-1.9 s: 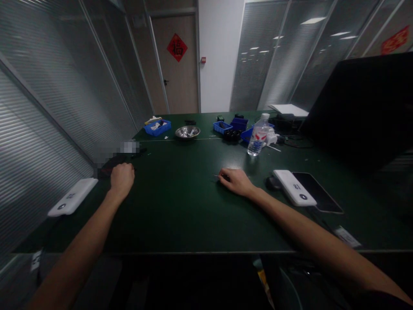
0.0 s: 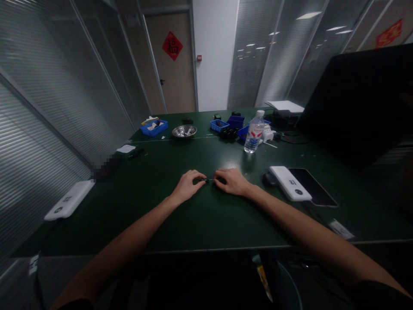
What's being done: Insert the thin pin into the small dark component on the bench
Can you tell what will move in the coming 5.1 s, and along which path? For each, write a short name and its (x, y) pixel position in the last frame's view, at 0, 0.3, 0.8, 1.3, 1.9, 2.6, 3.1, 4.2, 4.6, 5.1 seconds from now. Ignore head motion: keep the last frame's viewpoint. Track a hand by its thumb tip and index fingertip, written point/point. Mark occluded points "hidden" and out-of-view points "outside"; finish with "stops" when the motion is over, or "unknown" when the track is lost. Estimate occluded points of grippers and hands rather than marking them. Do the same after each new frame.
small dark component: (201, 181) (202, 180) (206, 181) (206, 183) (207, 185) (204, 183) (156, 171) (122, 173) stops
thin metal pin tool with dark handle: (213, 179) (212, 179) (212, 179) (216, 175) (220, 170) stops
left hand: (204, 182)/(207, 179) (205, 183)/(207, 178) (206, 184)/(210, 180) (208, 186)/(212, 183) (207, 179)/(209, 177) (206, 185)/(210, 182) (159, 173)/(162, 169) (126, 174)/(125, 171) (125, 173)/(125, 170) (126, 174)/(128, 173)
right hand: (216, 182)/(216, 181) (215, 182)/(214, 181) (214, 184)/(212, 183) (214, 185)/(213, 185) (223, 174)/(222, 173) stops

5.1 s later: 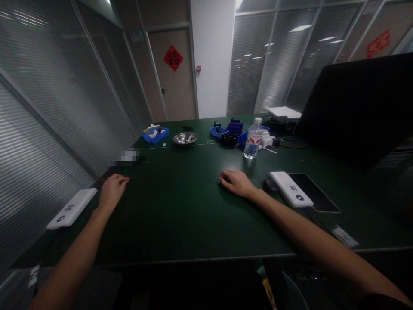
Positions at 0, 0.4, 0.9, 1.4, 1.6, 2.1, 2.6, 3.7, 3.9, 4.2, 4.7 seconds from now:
left hand: (128, 181)/(130, 181) (124, 183)/(130, 178) (119, 180)/(121, 176) (197, 188)/(201, 183) (200, 188)/(203, 180) (189, 180)/(195, 176) (192, 185)/(193, 186) (127, 177)/(124, 174) unknown

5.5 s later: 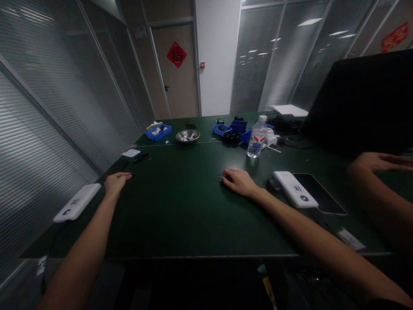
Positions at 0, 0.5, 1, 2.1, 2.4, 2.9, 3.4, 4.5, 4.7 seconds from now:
small dark component: (131, 177) (130, 176) hidden hidden hidden (209, 191) (204, 186) stops
thin metal pin tool with dark handle: (222, 177) (222, 176) (222, 176) (222, 176) (222, 176) (220, 180) (216, 187) stops
left hand: (130, 176)/(129, 174) (128, 176)/(130, 174) (130, 178)/(133, 177) (130, 176)/(131, 176) (130, 175)/(131, 176) (207, 193)/(208, 191) (205, 190)/(206, 185) stops
right hand: (224, 180)/(224, 179) (224, 180)/(224, 180) (224, 180)/(224, 179) (224, 180)/(224, 180) (224, 180)/(224, 180) (223, 184)/(222, 183) (219, 190)/(219, 188) (217, 191)/(216, 189) (217, 190)/(216, 189)

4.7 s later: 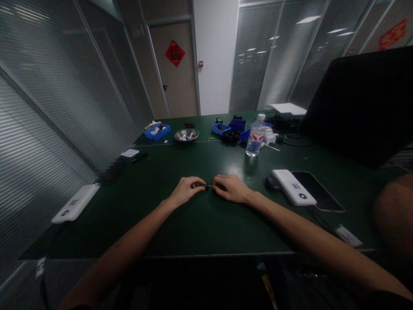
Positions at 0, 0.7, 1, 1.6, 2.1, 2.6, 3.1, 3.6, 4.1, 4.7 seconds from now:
small dark component: (200, 186) (204, 185) (206, 188) (208, 186) (207, 186) (207, 189) (207, 188) (174, 179) (126, 178) (125, 178)
thin metal pin tool with dark handle: (212, 185) (211, 184) hidden hidden hidden (216, 181) stops
left hand: (205, 190)/(206, 185) (203, 188)/(207, 184) (206, 191)/(211, 188) (207, 190)/(210, 186) (206, 188)/(211, 185) (204, 183)/(208, 182) (207, 190)/(209, 188) (175, 182)/(179, 178) (129, 179)/(129, 176) (128, 179)/(128, 175)
right hand: (216, 190)/(215, 188) (216, 189)/(214, 188) (213, 191)/(213, 190) (214, 189)/(213, 189) (215, 189)/(214, 188) (218, 184)/(219, 183) stops

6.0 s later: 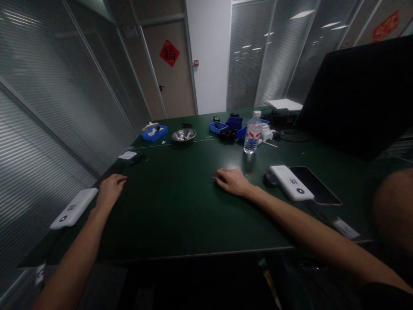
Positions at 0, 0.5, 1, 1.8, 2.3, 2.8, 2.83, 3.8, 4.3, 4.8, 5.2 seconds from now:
small dark component: (125, 180) (125, 180) (125, 180) (122, 181) (122, 181) (172, 183) (177, 185) (202, 188) (203, 189) (207, 190) (208, 191)
thin metal pin tool with dark handle: (214, 177) (214, 177) (215, 178) (198, 199) (207, 215) (228, 250) (226, 225) (216, 188) (216, 188) (215, 190) hidden
left hand: (125, 181)/(128, 179) (125, 181)/(128, 179) (125, 181)/(127, 181) (125, 181)/(126, 181) (124, 181)/(125, 180) (172, 187)/(176, 182) (177, 188)/(181, 183) (208, 191)/(210, 187) (208, 192)/(212, 189) stops
right hand: (217, 181)/(218, 180) (217, 181)/(218, 180) (217, 181)/(218, 180) (204, 208)/(196, 200) unknown

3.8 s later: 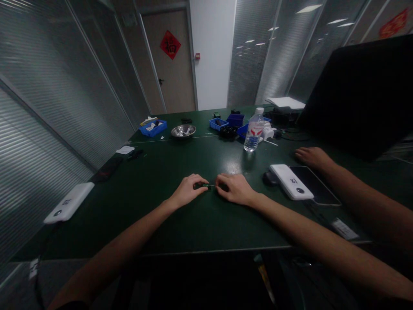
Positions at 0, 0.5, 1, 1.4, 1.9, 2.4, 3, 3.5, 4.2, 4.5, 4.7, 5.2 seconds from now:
small dark component: (201, 185) (202, 187) (206, 187) (207, 188) (207, 187) (208, 187) (210, 188) (206, 187) (199, 181) (182, 178) (152, 172) (133, 173)
left hand: (207, 189)/(209, 185) (207, 190)/(211, 186) (208, 190)/(212, 187) (208, 190)/(213, 187) (211, 191)/(214, 188) (209, 188)/(213, 187) (203, 182)/(206, 179) (209, 193)/(212, 189) (201, 185)/(206, 182) (183, 182)/(187, 177) (154, 175)/(156, 170) (135, 173)/(136, 172)

